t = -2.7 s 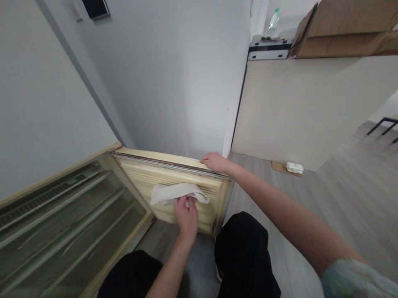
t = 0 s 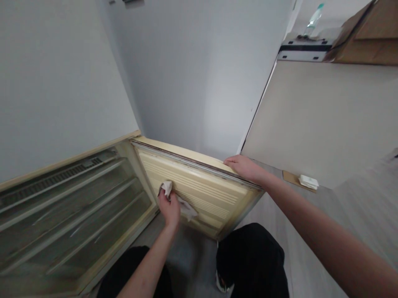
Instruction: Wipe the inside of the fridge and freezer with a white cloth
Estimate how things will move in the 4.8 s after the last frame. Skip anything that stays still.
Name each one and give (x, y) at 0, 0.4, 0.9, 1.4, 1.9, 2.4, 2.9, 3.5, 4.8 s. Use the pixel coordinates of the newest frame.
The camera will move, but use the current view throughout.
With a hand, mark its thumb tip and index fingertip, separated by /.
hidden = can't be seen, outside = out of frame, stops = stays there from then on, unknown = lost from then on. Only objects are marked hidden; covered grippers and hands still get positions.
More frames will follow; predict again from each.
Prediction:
white cloth: (171, 195) (166, 194) (172, 201) (184, 205) (181, 199) (180, 202) (189, 206) (201, 211) (163, 211)
freezer door with cream lining: (193, 190) (193, 188) (191, 187) (188, 185) (186, 184) (186, 184) (186, 184) (186, 184) (190, 185)
left hand: (172, 192)/(167, 185) (175, 195)/(169, 188) (184, 201)/(180, 195) (202, 210)/(197, 202) (193, 203)/(186, 196) (192, 202)/(183, 196) unknown

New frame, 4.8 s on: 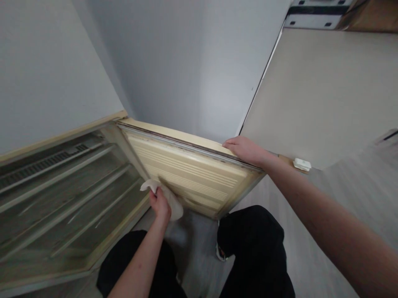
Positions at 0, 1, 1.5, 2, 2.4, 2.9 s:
white cloth: (161, 196) (146, 181) (163, 190) (165, 192) (154, 187) (158, 190)
freezer door with cream lining: (187, 170) (181, 165) (184, 168) (184, 168) (179, 167) (176, 166)
left hand: (159, 187)/(158, 185) (152, 179)/(154, 185) (168, 188)/(165, 188) (173, 190)/(170, 190) (168, 187)/(166, 189) (172, 190)/(171, 190)

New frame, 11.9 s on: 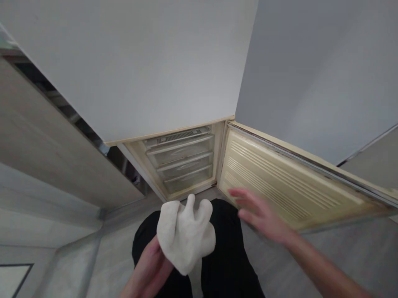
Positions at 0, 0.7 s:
white cloth: (185, 233) (151, 151)
left hand: (176, 235)/(181, 216) (175, 219)/(176, 219)
right hand: (243, 212)/(233, 195) (146, 159)/(149, 153)

